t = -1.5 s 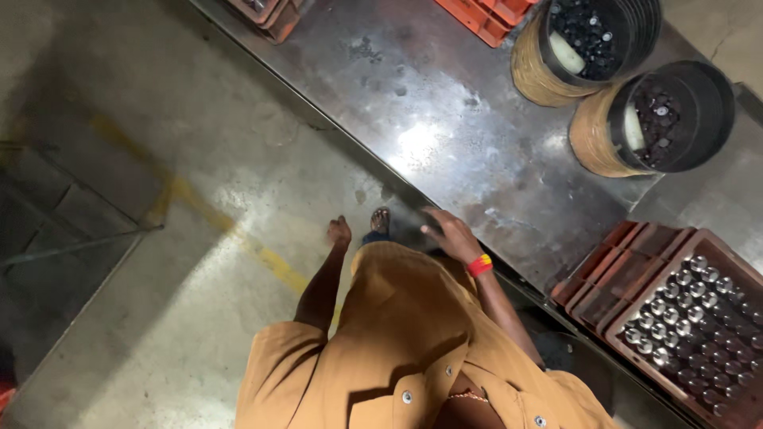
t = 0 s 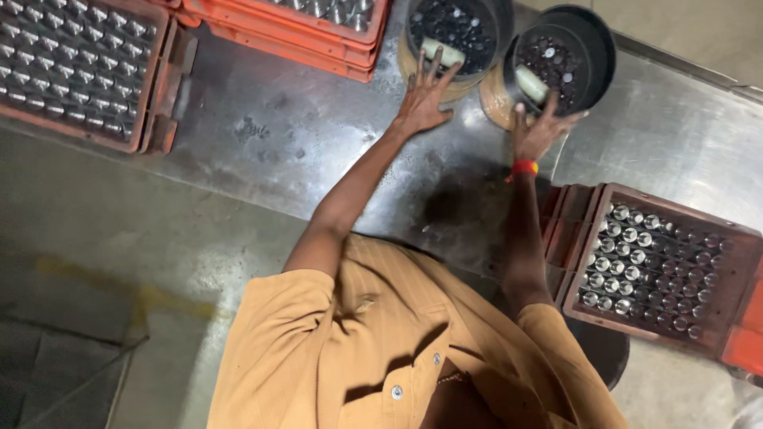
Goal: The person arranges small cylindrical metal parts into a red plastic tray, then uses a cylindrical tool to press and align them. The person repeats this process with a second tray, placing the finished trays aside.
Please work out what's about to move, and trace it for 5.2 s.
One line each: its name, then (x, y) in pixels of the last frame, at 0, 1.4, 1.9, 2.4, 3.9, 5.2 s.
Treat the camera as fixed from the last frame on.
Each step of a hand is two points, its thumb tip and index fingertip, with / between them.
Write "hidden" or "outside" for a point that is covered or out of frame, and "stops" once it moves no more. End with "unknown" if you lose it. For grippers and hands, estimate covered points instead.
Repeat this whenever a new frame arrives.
red plastic tray of metal cylinders: (298, 12) outside outside (272, 17) (367, 173) (364, 170)
tape-wrapped black bucket of black caps: (453, 42) (419, 77) stops
left hand: (453, 113)/(460, 59) outside unknown
right hand: (520, 93)/(556, 82) outside (372, 27)/(377, 19) (353, 137)/(359, 133) (447, 183)/(443, 188) unknown

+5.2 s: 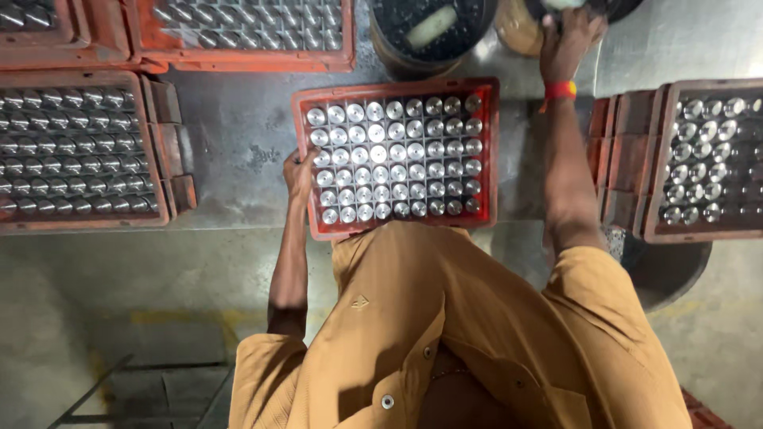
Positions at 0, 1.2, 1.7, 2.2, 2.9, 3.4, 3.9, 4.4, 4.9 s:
handful of small black caps: hidden hidden hidden (288, 155) (346, 179) (331, 191) (316, 203) stops
left hand: (320, 143)/(317, 142) (325, 141)/(321, 148) (323, 130)/(319, 141) (296, 142)/(289, 142) (336, 162)/(341, 157) (349, 170)/(363, 161) (305, 180)/(313, 175) (306, 183)/(316, 175) (298, 187)/(314, 182)

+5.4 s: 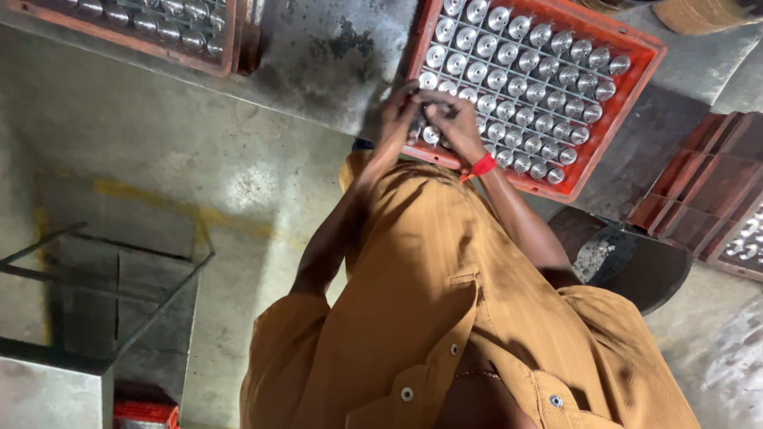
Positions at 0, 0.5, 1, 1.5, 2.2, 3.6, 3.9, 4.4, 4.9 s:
handful of small black caps: (412, 119) (392, 114) (415, 110) (397, 105) (396, 106) (370, 89) (370, 78) hidden hidden
left hand: (423, 88)/(422, 72) (388, 82)/(394, 89) (419, 80)/(428, 80) (397, 75)/(404, 71) (398, 71)/(414, 64) (369, 56)/(381, 61) (363, 53)/(382, 49) (435, 96)/(416, 66) (387, 95)/(394, 98)
right hand: (420, 106)/(418, 94) (422, 70)/(424, 70) (418, 96)/(418, 87) (427, 54)/(430, 45) (437, 24)/(441, 14) outside outside (415, 96)/(414, 96) (405, 133)/(403, 127)

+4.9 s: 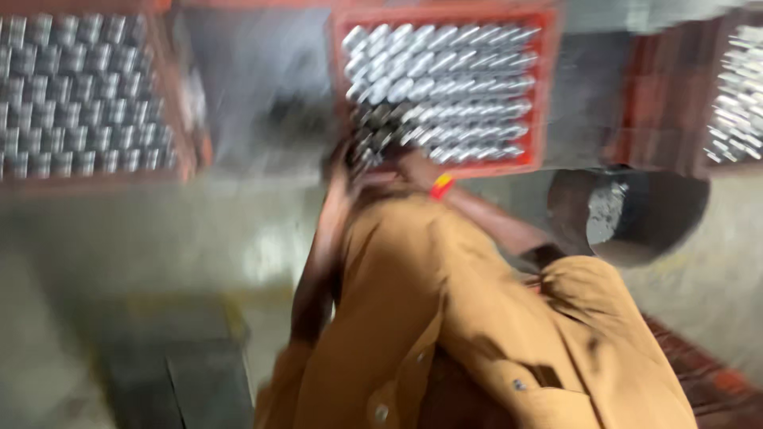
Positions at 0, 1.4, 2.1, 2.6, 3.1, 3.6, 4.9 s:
handful of small black caps: hidden (344, 141) (360, 136) (356, 142) (372, 132) (356, 140) hidden
left hand: (346, 137)/(353, 137) (335, 111)/(350, 118) (354, 106)/(362, 106) (340, 114)/(350, 114) (374, 111)/(379, 103) (348, 108)/(358, 108) (374, 86)/(371, 73)
right hand: (375, 163)/(372, 158) (382, 133)/(375, 124) (381, 136)/(379, 127) (380, 117)/(379, 109) (373, 126)/(368, 113) (375, 93)/(364, 79) (364, 96)/(354, 92)

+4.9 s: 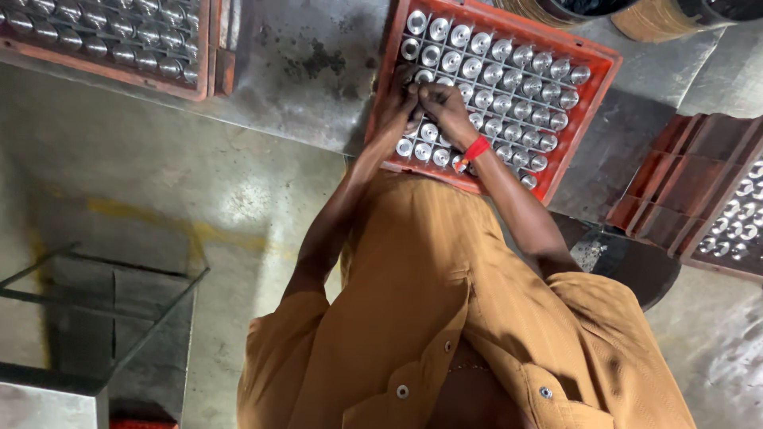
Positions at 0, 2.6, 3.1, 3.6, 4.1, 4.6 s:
handful of small black caps: hidden (405, 121) (423, 136) (455, 143) (464, 136) (409, 112)
left hand: (422, 78)/(422, 64) (402, 93)/(410, 95) (422, 115)/(427, 114) (448, 117)/(455, 112) (470, 94)/(501, 90) (413, 75)/(420, 86)
right hand: (409, 85)/(400, 76) outside unknown

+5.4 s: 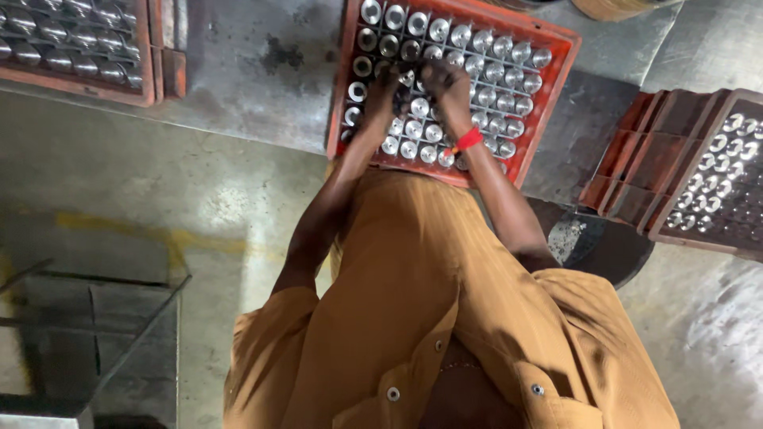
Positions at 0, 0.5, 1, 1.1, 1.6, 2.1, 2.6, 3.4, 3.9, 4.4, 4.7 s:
handful of small black caps: (401, 98) (390, 99) (412, 111) (404, 102) (395, 108) (426, 103) (411, 103) (421, 105) (440, 92) (427, 106) (432, 106)
left hand: (400, 55)/(413, 59) (387, 62)/(404, 68) (418, 74)/(426, 71) (405, 72)/(422, 84) (396, 72)/(408, 80) (432, 74)/(438, 78) (413, 74)/(420, 78) (419, 76)/(433, 80) (450, 80)/(450, 75) (428, 79)/(441, 80) (438, 78)/(449, 77)
right hand: (416, 62)/(415, 53) (434, 22)/(425, 3) (426, 86)/(425, 76) (450, 67)/(450, 63) (449, 24)/(444, 6) (433, 78)/(430, 66) (468, 31)/(469, 23) (494, 39)/(497, 28) (458, 89)/(462, 66) (513, 41)/(517, 26) (503, 55)/(522, 28)

